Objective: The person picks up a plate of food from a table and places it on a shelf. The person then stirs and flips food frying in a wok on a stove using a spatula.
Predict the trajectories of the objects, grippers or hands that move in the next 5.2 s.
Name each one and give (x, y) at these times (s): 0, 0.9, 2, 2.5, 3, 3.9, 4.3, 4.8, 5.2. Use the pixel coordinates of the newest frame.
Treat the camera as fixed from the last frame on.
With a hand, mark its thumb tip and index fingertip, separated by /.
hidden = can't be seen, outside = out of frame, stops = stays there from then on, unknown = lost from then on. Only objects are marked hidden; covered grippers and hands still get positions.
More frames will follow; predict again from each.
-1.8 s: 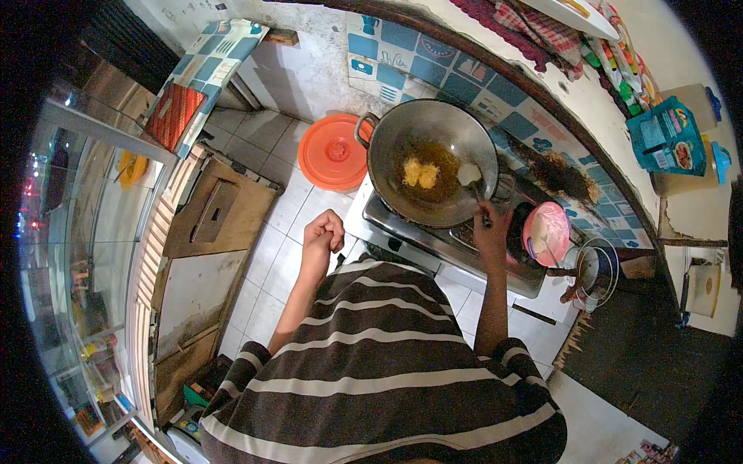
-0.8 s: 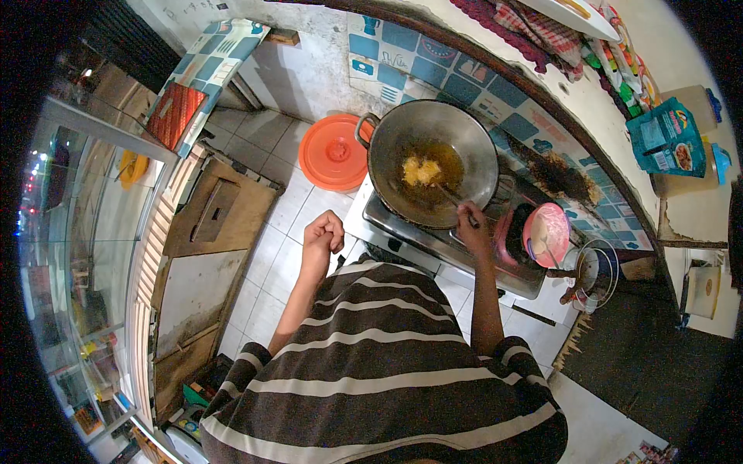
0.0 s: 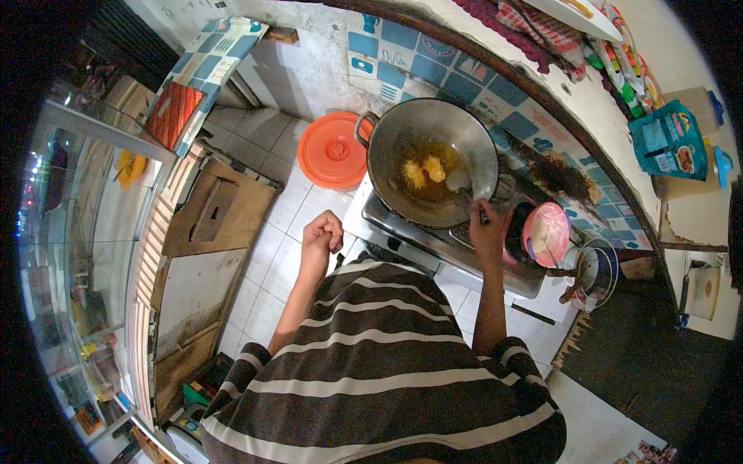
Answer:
metal spatula: (469, 198) (452, 197) (459, 186) (456, 184) (461, 184) (485, 174) (479, 180) (463, 180) (456, 182)
left hand: (334, 240)/(337, 233) (334, 239)/(336, 231) (335, 237)/(338, 230) (333, 237)/(336, 230) (334, 236)/(337, 229) (333, 236)/(337, 230) (335, 236)/(338, 230) (318, 238)/(322, 231) (317, 251)/(321, 244)
right hand: (472, 208)/(475, 204) (459, 207)/(461, 200) (478, 190)/(474, 197) (489, 189)/(483, 195) (504, 194)/(492, 195) (497, 194)/(494, 194) (476, 204)/(476, 197) (462, 211)/(463, 205) (453, 209)/(453, 206)

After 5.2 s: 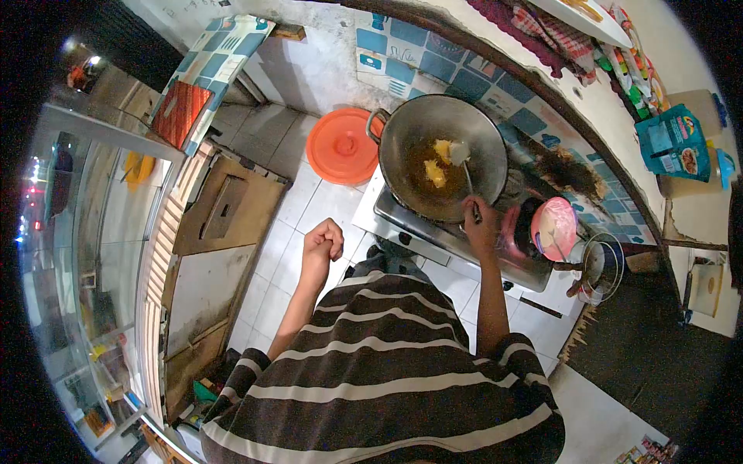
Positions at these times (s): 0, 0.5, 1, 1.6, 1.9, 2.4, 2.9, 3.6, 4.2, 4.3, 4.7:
metal spatula: (468, 179) (484, 190) (481, 197) (474, 202) (481, 195) (470, 198) (471, 194) (486, 190) (488, 188) (491, 187) (485, 190)
golden battered fritter: (434, 173) (434, 173) (450, 177) (464, 190) (493, 182) stops
golden battered fritter: (442, 150) (442, 150) (442, 150) (442, 150) (442, 150) (442, 150) (442, 150) (449, 159) (451, 162) stops
left hand: (334, 248)/(338, 241) (362, 251)/(362, 250) (383, 267)/(389, 261) (396, 261)/(405, 256) (395, 259)/(404, 253) (394, 257)/(403, 250) (393, 252)/(402, 245) stops
right hand: (466, 205)/(465, 202) (486, 218)/(486, 214) (490, 225)/(488, 222) (489, 229)/(486, 230) (495, 222)/(491, 222) (485, 217)/(481, 217) (483, 215)/(480, 214) (496, 210)/(492, 210) (499, 207)/(494, 210) (502, 209)/(497, 211) (497, 213)/(494, 214)

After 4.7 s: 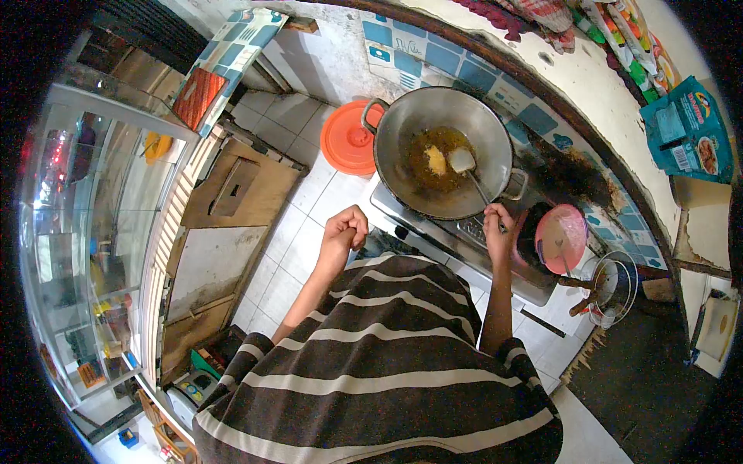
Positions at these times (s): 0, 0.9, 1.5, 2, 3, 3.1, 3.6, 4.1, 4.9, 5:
metal spatula: (478, 187) (477, 187) (467, 185) (458, 183) (462, 184) (462, 184) (464, 184) (467, 192) (467, 198) (467, 202)
right hand: (490, 212)/(486, 213) (487, 213)/(485, 213) (472, 213)/(471, 212) (466, 212)/(465, 213) (467, 210)/(467, 211) (468, 211)/(468, 210) (468, 211)/(468, 210) (474, 214)/(473, 213) (481, 203)/(476, 202) (481, 206)/(475, 206)

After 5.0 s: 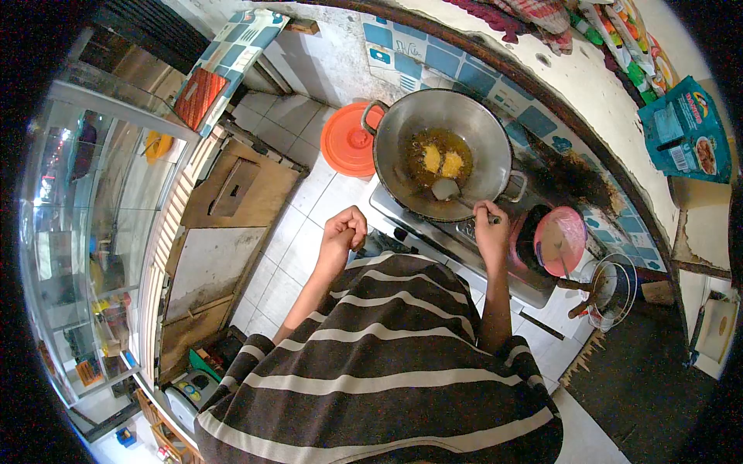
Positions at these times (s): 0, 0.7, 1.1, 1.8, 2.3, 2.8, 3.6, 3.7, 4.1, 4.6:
metal spatula: (466, 203) (475, 204) (478, 200) (474, 192) (474, 192) (472, 196) (467, 200) (466, 201) (469, 198) (462, 187)
right hand: (479, 208)/(474, 208) (489, 208)/(485, 213) (487, 206)/(484, 206) (487, 205)/(484, 205) (487, 204)/(484, 203) (485, 205)/(481, 205) (479, 199)/(480, 208) (477, 199)/(476, 209) (473, 196)/(473, 202) (477, 191)/(471, 196)

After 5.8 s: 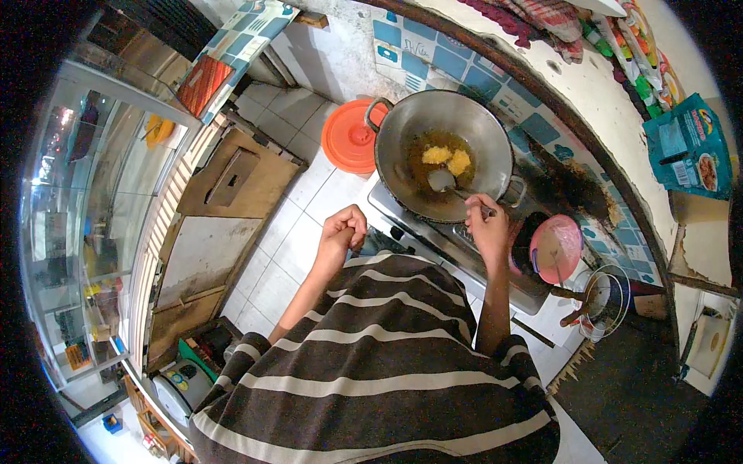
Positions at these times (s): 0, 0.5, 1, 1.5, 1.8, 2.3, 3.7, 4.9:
metal spatula: (460, 195) (468, 199) (464, 198) (463, 183) (465, 195) (460, 196) (469, 175) (471, 142)
golden battered fritter: (437, 154) (437, 154) (437, 154) (437, 154) (437, 154) (437, 154) (437, 173) (426, 157)
golden battered fritter: (459, 161) (459, 161) (459, 161) (459, 161) (459, 161) (459, 161) (440, 151) (431, 137)
right hand: (472, 202)/(470, 205) (478, 201)/(476, 203) (475, 200)/(472, 202) (473, 190)/(470, 193) (477, 195)/(474, 198) (475, 198)/(472, 202) (481, 178)/(479, 180) (476, 137)/(478, 138)

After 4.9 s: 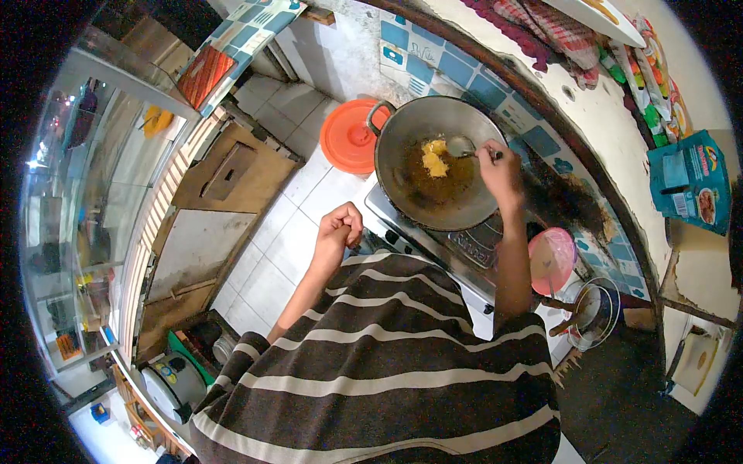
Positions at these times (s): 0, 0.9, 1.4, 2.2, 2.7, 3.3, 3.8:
metal spatula: (474, 153) (480, 177) (478, 183) (476, 175) (465, 179) (481, 185) (474, 185)
golden battered fritter: (435, 166) (435, 166) (435, 166) (435, 166) (417, 173) (421, 178) (421, 178)
golden battered fritter: (434, 147) (435, 153) (435, 153) (435, 153) (414, 151) (427, 159) (427, 159)
right hand: (479, 149)/(481, 150) (489, 187)/(486, 188) (491, 194)/(485, 195) (487, 193)/(484, 191) (487, 193)/(480, 194) (492, 207)/(490, 206) (489, 205)/(487, 204)

